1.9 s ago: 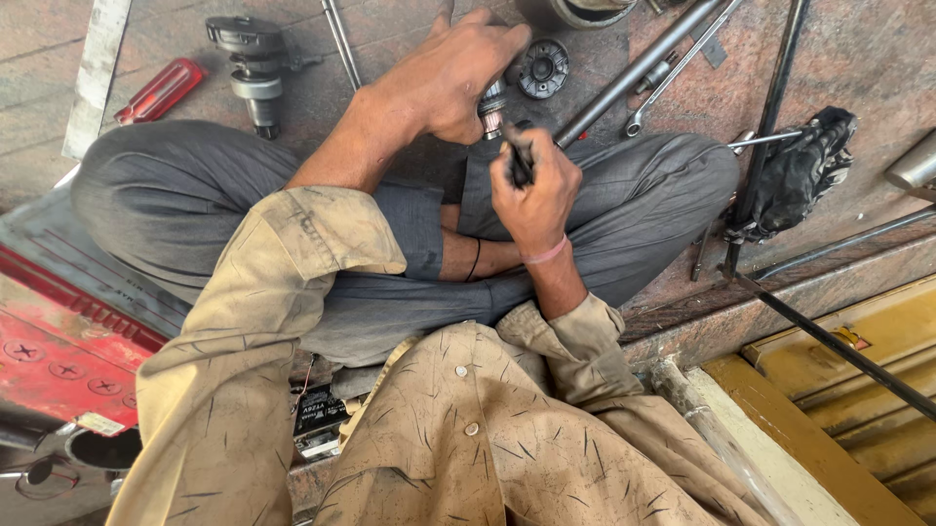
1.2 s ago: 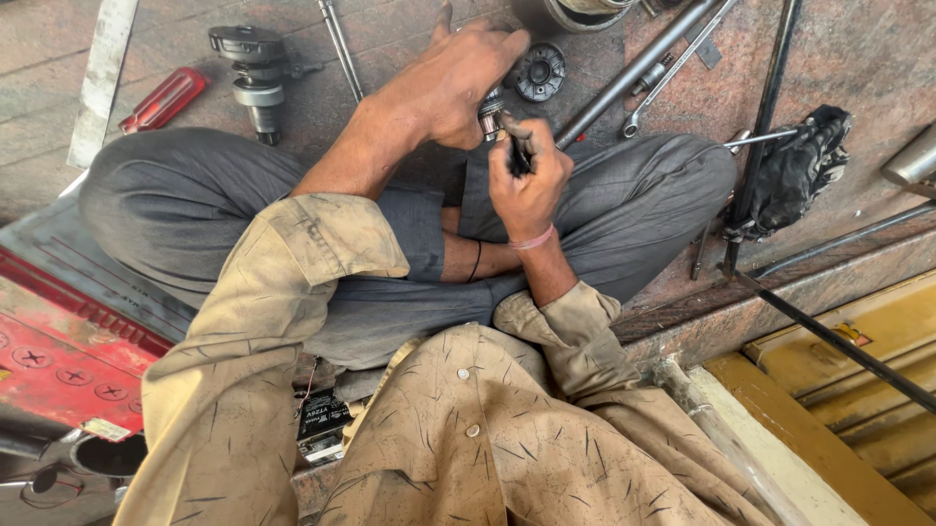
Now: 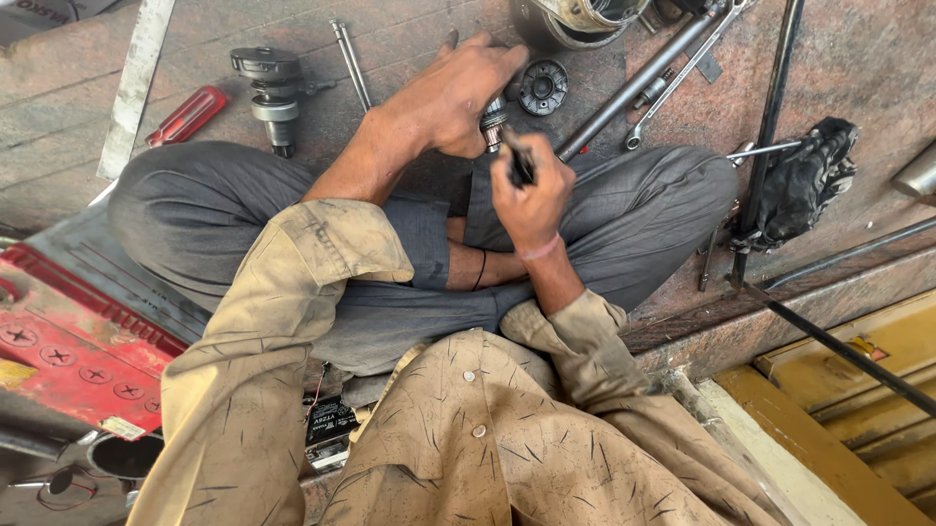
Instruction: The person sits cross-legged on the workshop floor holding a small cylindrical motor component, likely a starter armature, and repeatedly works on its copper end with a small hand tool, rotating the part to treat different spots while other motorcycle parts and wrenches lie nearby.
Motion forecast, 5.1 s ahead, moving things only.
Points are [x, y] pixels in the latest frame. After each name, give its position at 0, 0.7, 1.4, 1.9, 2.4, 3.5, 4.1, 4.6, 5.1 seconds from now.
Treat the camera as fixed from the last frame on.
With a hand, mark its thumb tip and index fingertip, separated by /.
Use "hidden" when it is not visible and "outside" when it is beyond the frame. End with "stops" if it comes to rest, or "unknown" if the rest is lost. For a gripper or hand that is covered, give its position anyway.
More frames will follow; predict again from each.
left hand: [472, 136]/[516, 59] [476, 141]/[519, 49] [476, 143]/[520, 45] [478, 138]/[517, 62] [478, 135]/[521, 58] [481, 128]/[510, 80] [494, 132]/[514, 84] [493, 132]/[515, 81] [486, 133]/[517, 75]

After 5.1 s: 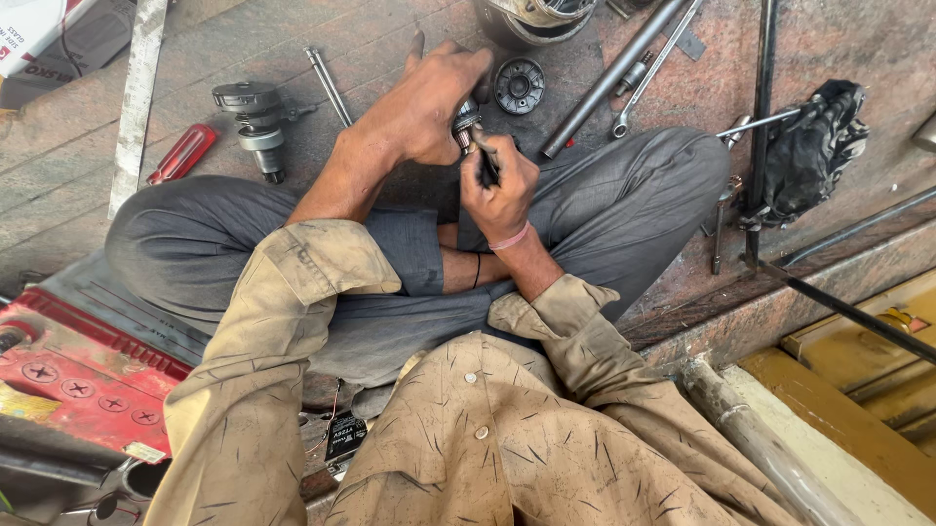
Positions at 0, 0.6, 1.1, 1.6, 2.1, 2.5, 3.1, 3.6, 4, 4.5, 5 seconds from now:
small black-handled scraper blade: [487, 159] [487, 163] [490, 158] [494, 158] [494, 158] [495, 155] [507, 157] [511, 149] [509, 144] [502, 145] [509, 152]
left hand: [458, 139]/[480, 79] [451, 135]/[475, 80] [451, 137]/[477, 60] [448, 133]/[480, 58] [454, 131]/[486, 57] [455, 133]/[486, 57] [451, 138]/[487, 85] [451, 127]/[489, 80] [440, 134]/[490, 74] [446, 135]/[485, 68] [448, 136]/[487, 65]
right hand: [474, 146]/[480, 142] [476, 152]/[480, 142] [479, 151]/[479, 138] [480, 147]/[483, 140] [479, 145]/[483, 140] [479, 143]/[483, 134] [489, 148]/[493, 138] [500, 143]/[504, 134] [495, 135]/[498, 129] [488, 134]/[492, 129] [495, 144]/[498, 139]

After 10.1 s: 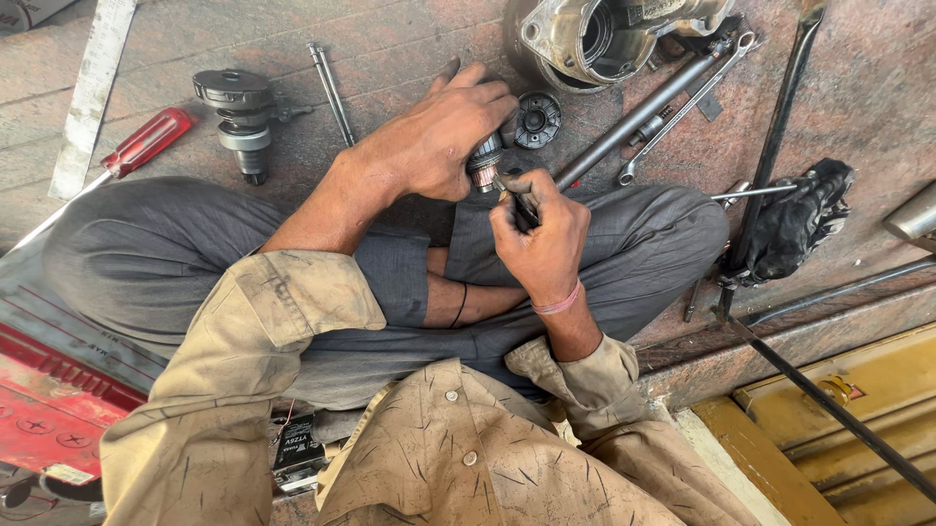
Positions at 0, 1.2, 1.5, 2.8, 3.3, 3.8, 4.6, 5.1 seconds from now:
motor armature with copper commutator: [484, 155] [483, 157] [483, 157] [482, 158] [480, 160] [480, 158] [479, 171] [493, 178]
small black-handled scraper blade: [518, 203] [507, 204] [517, 204] [502, 208] [504, 203] [507, 201] [543, 193] [546, 192]
left hand: [467, 177]/[509, 104] [459, 179]/[502, 104] [460, 175]/[503, 102] [457, 179]/[494, 115] [455, 177]/[498, 102] [448, 175]/[502, 102] [449, 163]/[485, 147] [461, 167]/[504, 148]
right hand: [505, 196]/[510, 187] [496, 190]/[503, 182] [499, 199]/[510, 190] [489, 198]/[497, 192] [488, 195]/[498, 191] [490, 186]/[497, 180] [536, 185]/[539, 181] [541, 184]/[541, 180]

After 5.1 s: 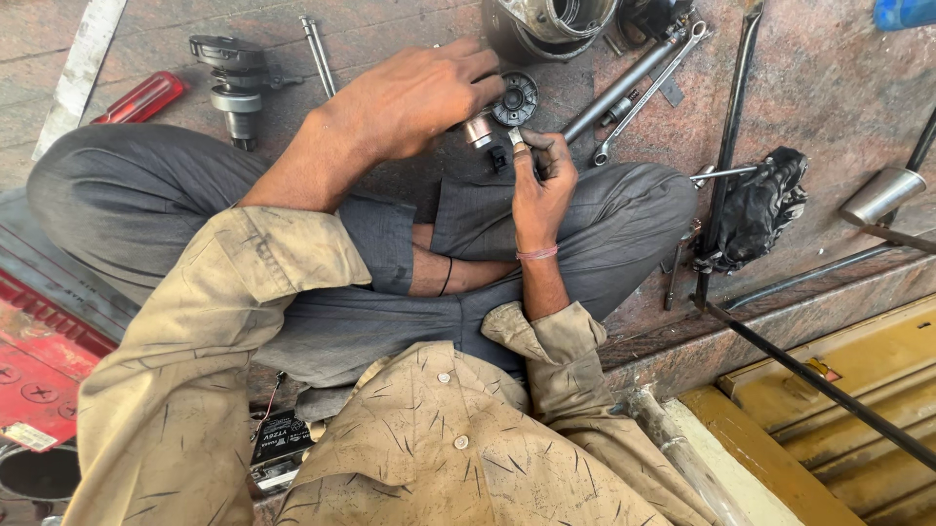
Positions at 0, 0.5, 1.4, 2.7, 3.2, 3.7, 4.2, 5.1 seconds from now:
motor armature with copper commutator: [475, 123] [462, 125] [479, 128] [465, 136] [471, 143] [473, 143] [471, 99] [471, 90]
small black-handled scraper blade: [525, 150] [522, 151] [521, 151] [519, 154] [520, 184] [511, 221] [534, 154] [507, 125]
left hand: [445, 113]/[484, 91] [429, 112]/[495, 89] [448, 143]/[482, 82] [434, 127]/[475, 112] [452, 135]/[497, 116] [465, 128]/[513, 107] [440, 98]/[487, 65] [445, 106]/[504, 44]
right hand: [520, 144]/[520, 140] [517, 144]/[519, 139] [515, 143]/[517, 138] [509, 144]/[511, 139] [514, 174]/[518, 168] [512, 229]/[510, 214] [522, 159]/[527, 142] [496, 120]/[502, 107]

